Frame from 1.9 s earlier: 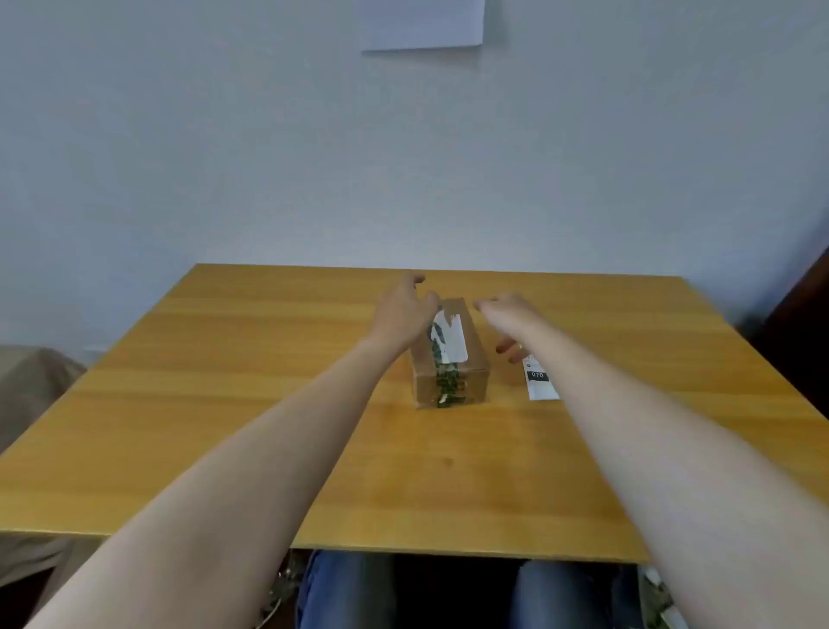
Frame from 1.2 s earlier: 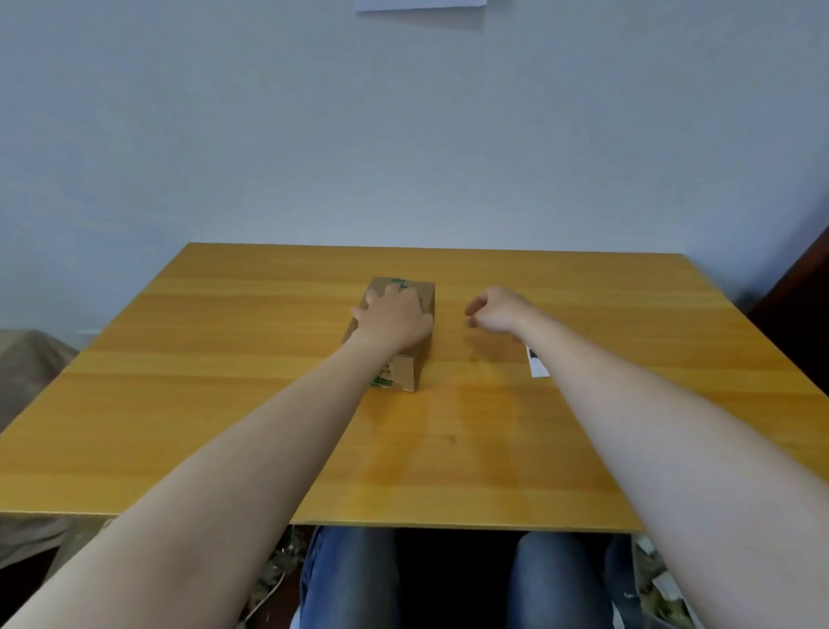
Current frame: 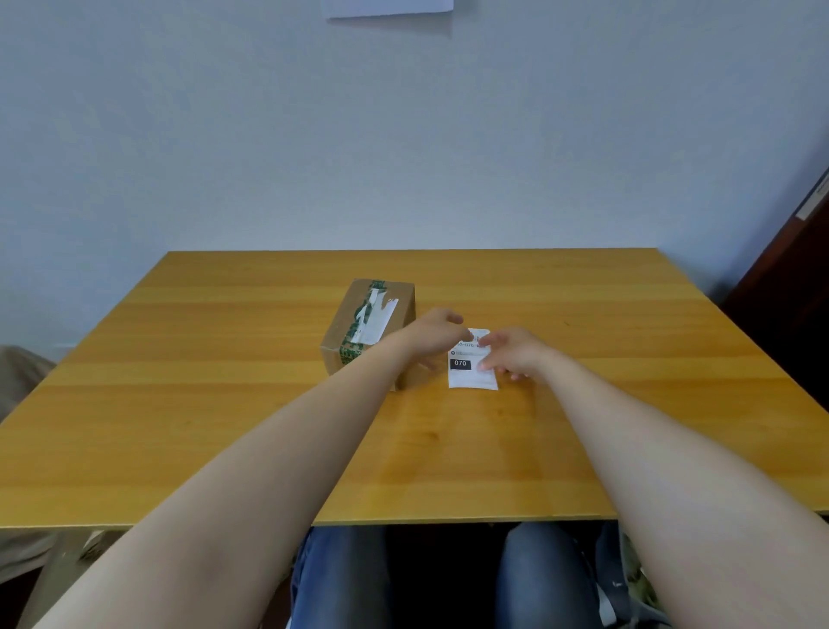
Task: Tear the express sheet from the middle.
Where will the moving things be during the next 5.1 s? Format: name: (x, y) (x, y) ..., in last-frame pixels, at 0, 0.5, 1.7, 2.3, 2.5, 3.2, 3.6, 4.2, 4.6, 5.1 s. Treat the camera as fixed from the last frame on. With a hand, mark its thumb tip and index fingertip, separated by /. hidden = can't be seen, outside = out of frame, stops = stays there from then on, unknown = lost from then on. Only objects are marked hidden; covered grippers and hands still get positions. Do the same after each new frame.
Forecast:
white printed express label: (471, 359) (466, 358) (447, 303) (446, 294) stops
left hand: (467, 334)/(460, 320) (452, 348)/(449, 345) (428, 264)/(443, 263) (422, 272)/(447, 260) (422, 265)/(440, 257) (421, 247)/(433, 256) (418, 245)/(432, 253) (422, 247)/(430, 256) stops
right hand: (481, 371)/(481, 350) (484, 359)/(481, 350) (428, 254)/(436, 262) (425, 258)/(439, 260) (429, 254)/(438, 255) (436, 252)/(435, 253) (435, 251)/(436, 253) (433, 255)/(435, 253) stops

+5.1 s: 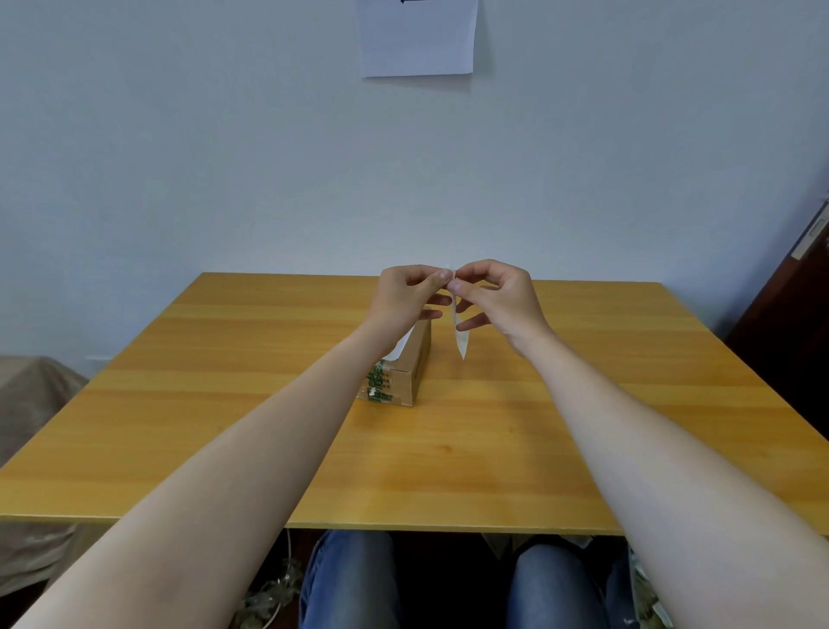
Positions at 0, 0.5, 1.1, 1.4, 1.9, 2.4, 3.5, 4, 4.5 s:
white printed express label: (460, 315) (455, 314) (445, 316) (445, 321) (447, 323) (449, 324) (456, 317) (468, 294) (469, 281)
translucent white backing sheet: hidden hidden hidden hidden hidden hidden (451, 298) (449, 283) (433, 275)
left hand: (446, 273)/(453, 283) (448, 273)/(451, 283) (445, 272)/(447, 282) (443, 274)/(449, 281) (445, 275)/(450, 283) (450, 278)/(454, 282) (444, 283)/(449, 288) (430, 280)/(436, 287) (411, 285)/(418, 286)
right hand: (451, 283)/(455, 279) (452, 283)/(455, 279) (452, 284)/(452, 283) (454, 283)/(452, 287) (456, 284)/(452, 287) (463, 278)/(457, 283) (465, 282)/(461, 288) (484, 281)/(477, 288) (495, 283)/(484, 286)

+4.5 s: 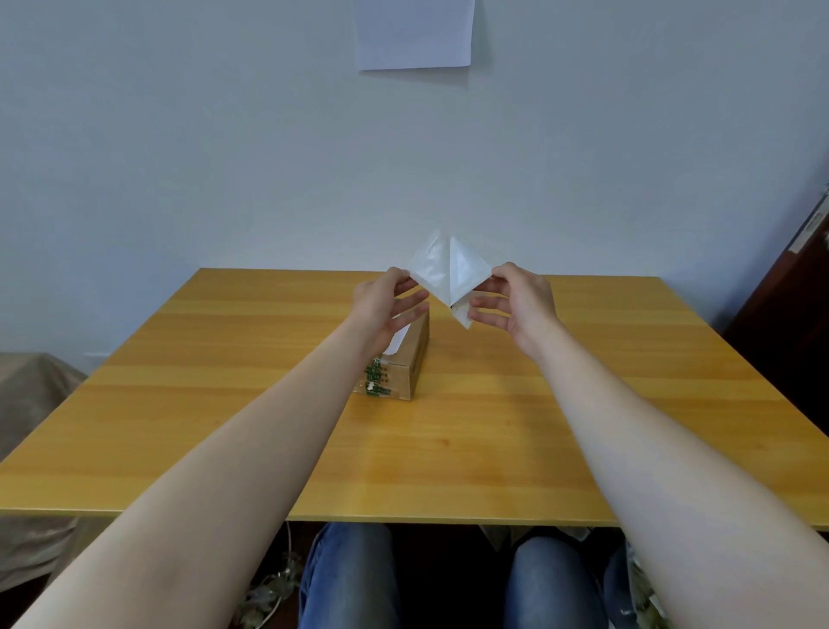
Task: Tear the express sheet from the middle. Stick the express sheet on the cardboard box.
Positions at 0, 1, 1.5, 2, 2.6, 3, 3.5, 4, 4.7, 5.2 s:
brown cardboard box with green tape: (396, 355) (396, 355) (396, 355) (385, 345) (445, 362) stops
white printed express label: (466, 275) (476, 267) (502, 261) (490, 278) (468, 291) (466, 280) (447, 306) (442, 309) (443, 322) (441, 329)
translucent white backing sheet: (430, 268) (407, 264) (337, 298) (255, 329) stops
left hand: (409, 279)/(416, 280) (372, 283)/(378, 287) (305, 295)/(313, 295) (357, 327)/(358, 312) (444, 329)/(440, 313) (456, 292)/(454, 284) (420, 283)/(442, 293) (430, 277)/(435, 290) (426, 292)/(426, 295) (429, 301)/(423, 308)
right hand: (492, 277)/(482, 280) (523, 277)/(516, 275) (525, 281)/(516, 277) (512, 292)/(506, 290) (496, 297)/(489, 300) (484, 285)/(474, 304) (449, 330)/(461, 330) (459, 340)/(470, 345) (464, 349)/(470, 356) (455, 351)/(475, 359)

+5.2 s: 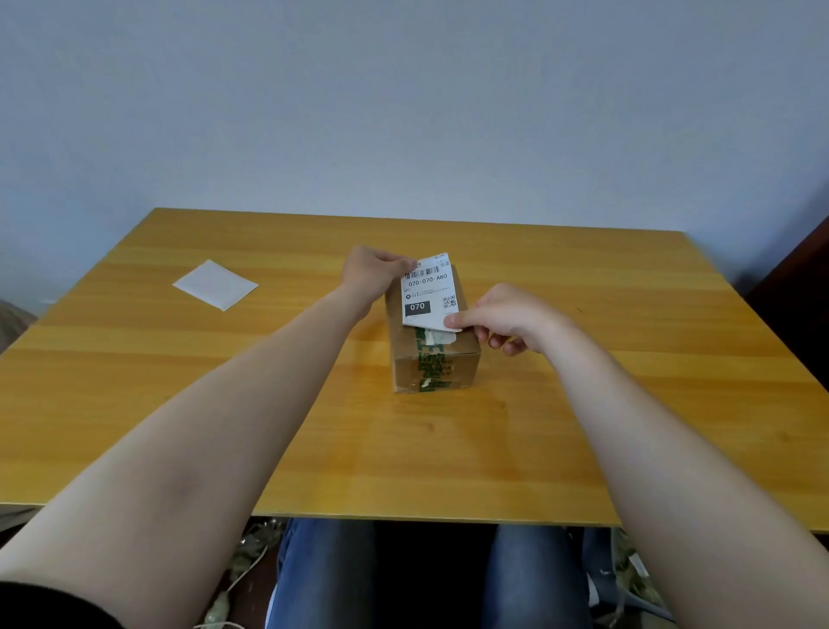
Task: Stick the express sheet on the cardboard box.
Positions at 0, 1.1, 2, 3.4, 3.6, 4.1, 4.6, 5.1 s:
brown cardboard box with green tape: (433, 335) (433, 335) (433, 335) (435, 343) (434, 335) (437, 295) stops
white printed express label: (430, 293) (426, 293) (426, 298) (437, 315) (436, 308) (438, 275) (438, 270) (438, 277)
left hand: (416, 259)/(410, 266) (422, 256)/(402, 266) (421, 267)/(405, 274) (441, 317)/(403, 268) (437, 306)/(403, 261) (434, 269)/(408, 234) stops
right hand: (445, 321)/(468, 331) (442, 324)/(458, 330) (441, 330)/(457, 328) (432, 318)/(461, 280) (432, 309)/(456, 274) (434, 273)/(452, 248) (435, 265)/(454, 243) (434, 264)/(453, 247)

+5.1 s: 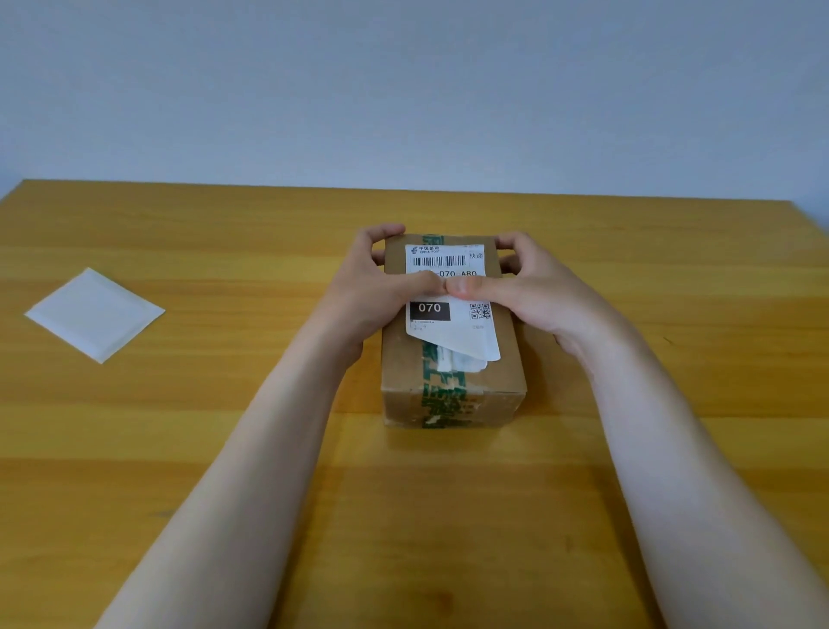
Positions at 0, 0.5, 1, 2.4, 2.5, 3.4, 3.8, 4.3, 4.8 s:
brown cardboard box with green tape: (451, 332) (454, 350) (457, 366) (458, 359) (459, 363) (458, 344) (459, 350) (463, 378) (448, 335)
white printed express label: (449, 300) (453, 317) (455, 331) (452, 325) (453, 329) (449, 306) (450, 313) (458, 341) (460, 299)
left hand: (443, 281)/(407, 228) (441, 268)/(406, 237) (439, 264)/(405, 254) (436, 267)/(406, 255) (437, 265)/(407, 258) (451, 292)/(411, 238) (444, 278)/(413, 256) (453, 273)/(413, 279) (460, 296)/(432, 244)
right hand: (443, 283)/(472, 245) (444, 274)/(478, 264) (446, 260)/(478, 275) (436, 276)/(463, 258) (437, 273)/(464, 261) (449, 318)/(455, 230) (439, 288)/(454, 240) (454, 267)/(469, 270) (465, 247)/(482, 239)

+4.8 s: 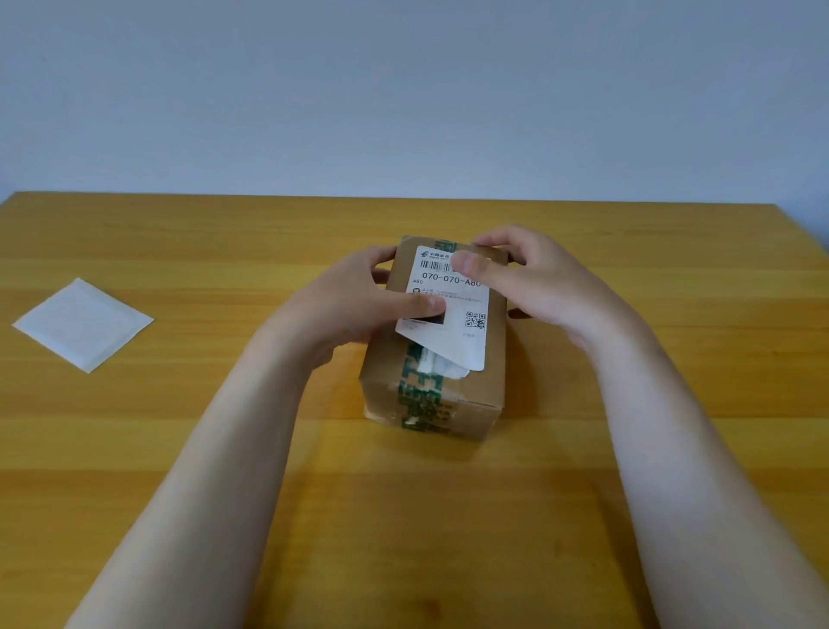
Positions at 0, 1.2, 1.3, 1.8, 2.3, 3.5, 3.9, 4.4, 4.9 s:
brown cardboard box with green tape: (435, 340) (425, 378) (426, 383) (444, 371) (435, 362) (445, 439) (414, 479) (407, 474) (402, 470)
white printed express label: (447, 303) (440, 348) (441, 352) (463, 336) (454, 332) (445, 404) (419, 439) (412, 440) (408, 431)
left hand: (446, 301)/(420, 250) (429, 275)/(390, 302) (428, 274)/(387, 307) (448, 282)/(434, 312) (456, 319)/(447, 306) (439, 334)/(446, 339) (419, 437)/(346, 328) (402, 429)/(344, 367) (368, 381)/(345, 365)
right hand: (450, 252)/(468, 245) (430, 279)/(484, 288) (428, 278)/(486, 291) (459, 253)/(496, 275) (437, 332)/(442, 247) (476, 331)/(527, 354) (421, 414)/(459, 344) (401, 427)/(452, 366) (398, 374)/(459, 370)

